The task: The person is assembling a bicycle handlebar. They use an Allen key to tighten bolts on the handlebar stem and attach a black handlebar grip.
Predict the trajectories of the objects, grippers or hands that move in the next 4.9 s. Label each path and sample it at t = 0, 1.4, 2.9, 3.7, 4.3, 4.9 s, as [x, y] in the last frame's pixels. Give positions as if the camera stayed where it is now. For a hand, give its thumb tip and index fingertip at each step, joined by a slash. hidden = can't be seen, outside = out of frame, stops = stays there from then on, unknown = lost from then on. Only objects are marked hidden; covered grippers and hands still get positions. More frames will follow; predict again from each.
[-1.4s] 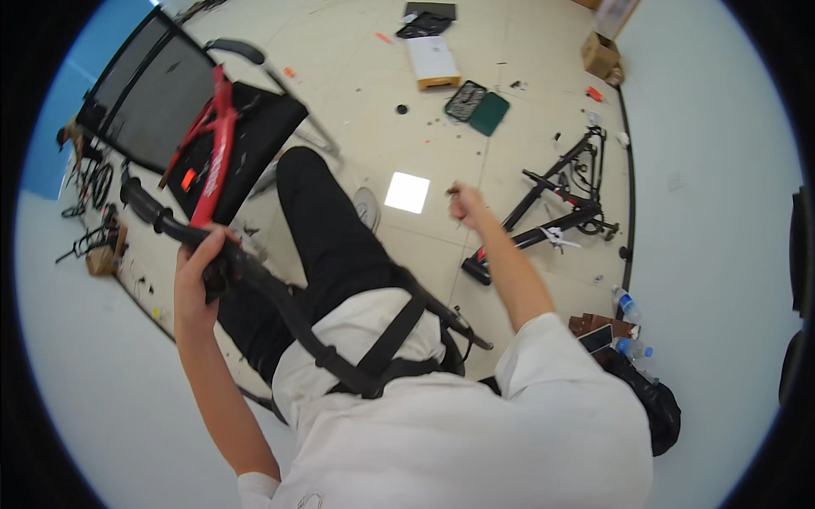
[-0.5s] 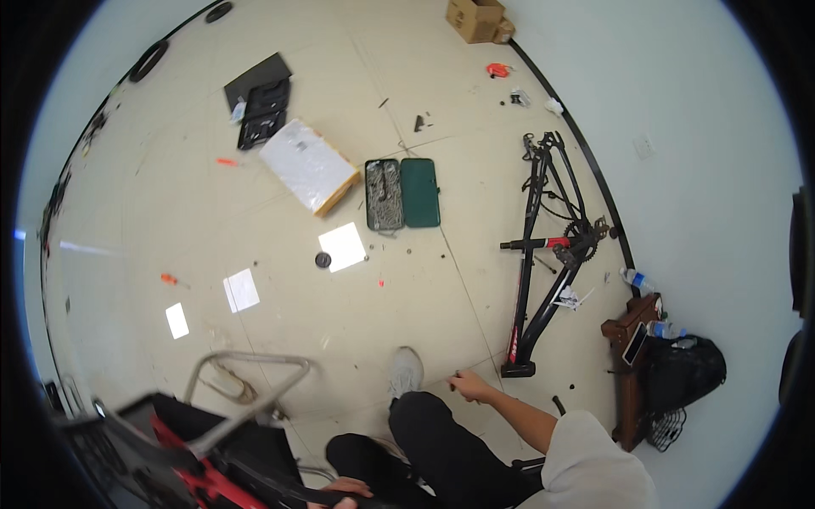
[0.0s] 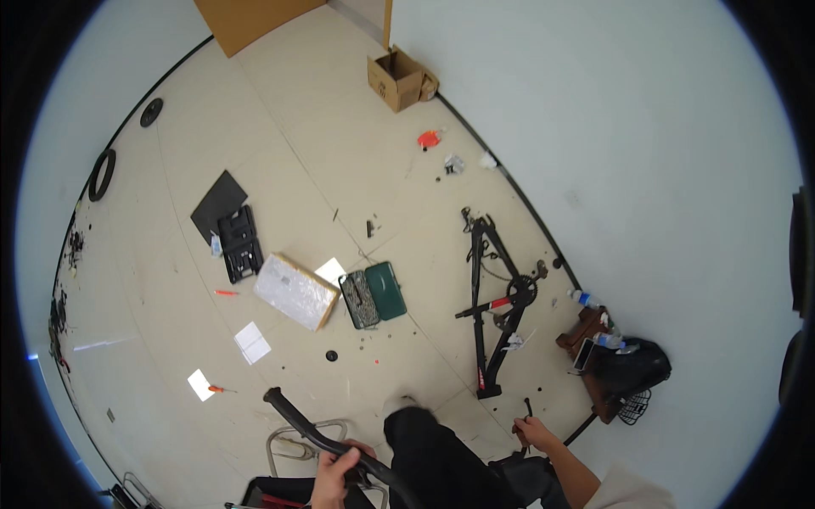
black handlebar with grips: [357, 458] [364, 151] outside outside outside outside
black handlebar stem: [353, 477] [362, 147] outside outside outside outside
small black stem clamp plate: [448, 168] [462, 173] hidden hidden hidden outside
left hand: [352, 443]/[364, 448] [364, 142]/[369, 162] outside outside outside outside
right hand: [512, 417]/[514, 430] [453, 181]/[457, 189] outside outside outside outside

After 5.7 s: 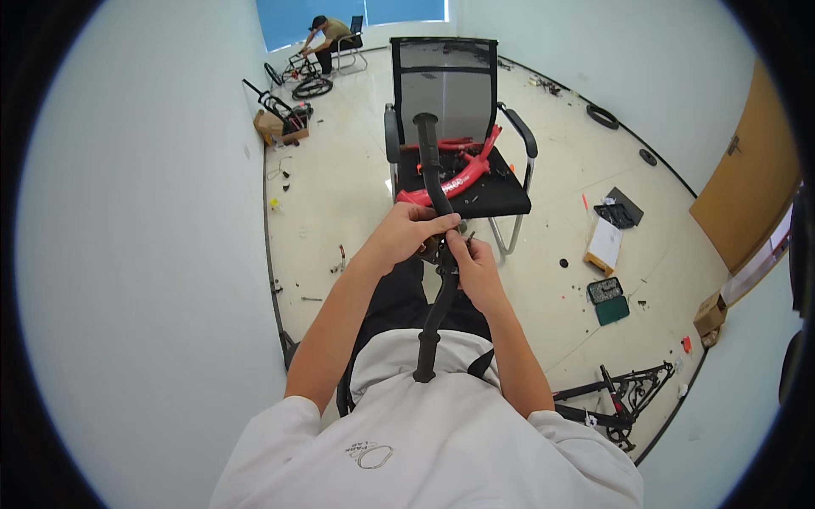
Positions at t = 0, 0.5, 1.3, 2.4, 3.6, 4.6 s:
black handlebar with grips: [451, 248] [468, 262] [442, 264] [441, 259] [439, 235] [441, 242]
black handlebar stem: [430, 248] [412, 259] [422, 268] [418, 271] [421, 242] [431, 281]
Allen key: [470, 238] [470, 242] [470, 249] [462, 228] [512, 254] [528, 245]
small black stem clamp plate: [450, 260] [463, 264] hidden [446, 260] [446, 227] [448, 240]
left hand: [453, 217]/[450, 231] [404, 233]/[427, 242] [426, 283]/[436, 251] [430, 278]/[434, 234] [445, 259]/[432, 211] [439, 270]/[433, 228]
right hand: [448, 232]/[441, 255] [467, 234]/[455, 251] [440, 246]/[438, 247] [436, 220]/[436, 249] [454, 253]/[455, 231] [472, 255]/[472, 227]

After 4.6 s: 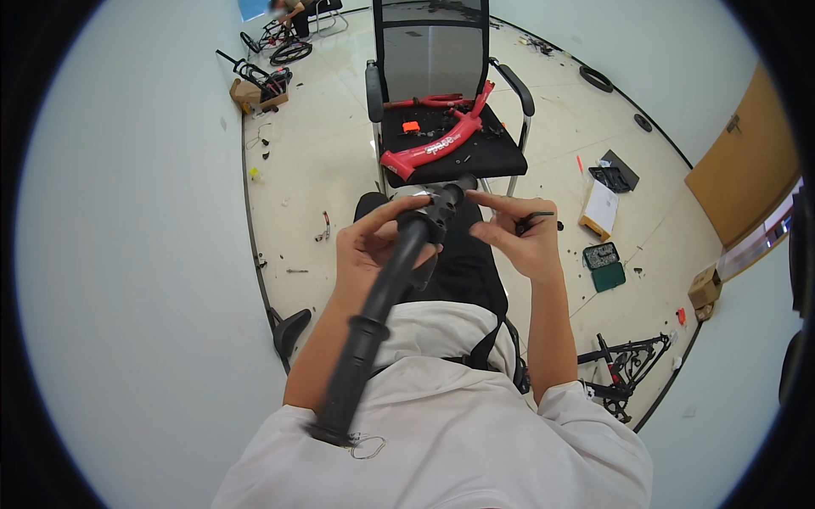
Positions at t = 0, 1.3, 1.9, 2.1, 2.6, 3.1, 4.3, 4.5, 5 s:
black handlebar with grips: [433, 214] [441, 242] [438, 243] [430, 246] [413, 245] [410, 240] [351, 209] [359, 216] [360, 216]
black handlebar stem: [423, 261] [415, 245] [402, 265] [398, 269] [380, 272] [380, 265] [332, 230] [337, 236] [343, 242]
Allen key: [536, 216] [529, 253] [523, 251] [528, 235] [467, 246] [479, 253] [476, 238] [468, 231] [467, 234]
small black stem clamp plate: [442, 211] [451, 239] [449, 243] [444, 246] [424, 242] [421, 240] [362, 203] [371, 208] [374, 213]
left hand: [433, 247]/[424, 197] [435, 272]/[434, 216] [433, 274]/[441, 221] [426, 280]/[428, 227] [413, 276]/[404, 229] [411, 272]/[400, 223] [363, 230]/[350, 186] [362, 235]/[358, 194] [367, 244]/[365, 203]
right hand: [470, 228]/[469, 195] [460, 259]/[460, 218] [462, 251]/[456, 221] [483, 226]/[469, 234] [479, 226]/[466, 219] [479, 216]/[468, 230] [475, 218]/[462, 228] [470, 221]/[458, 233] [458, 228]/[453, 238]

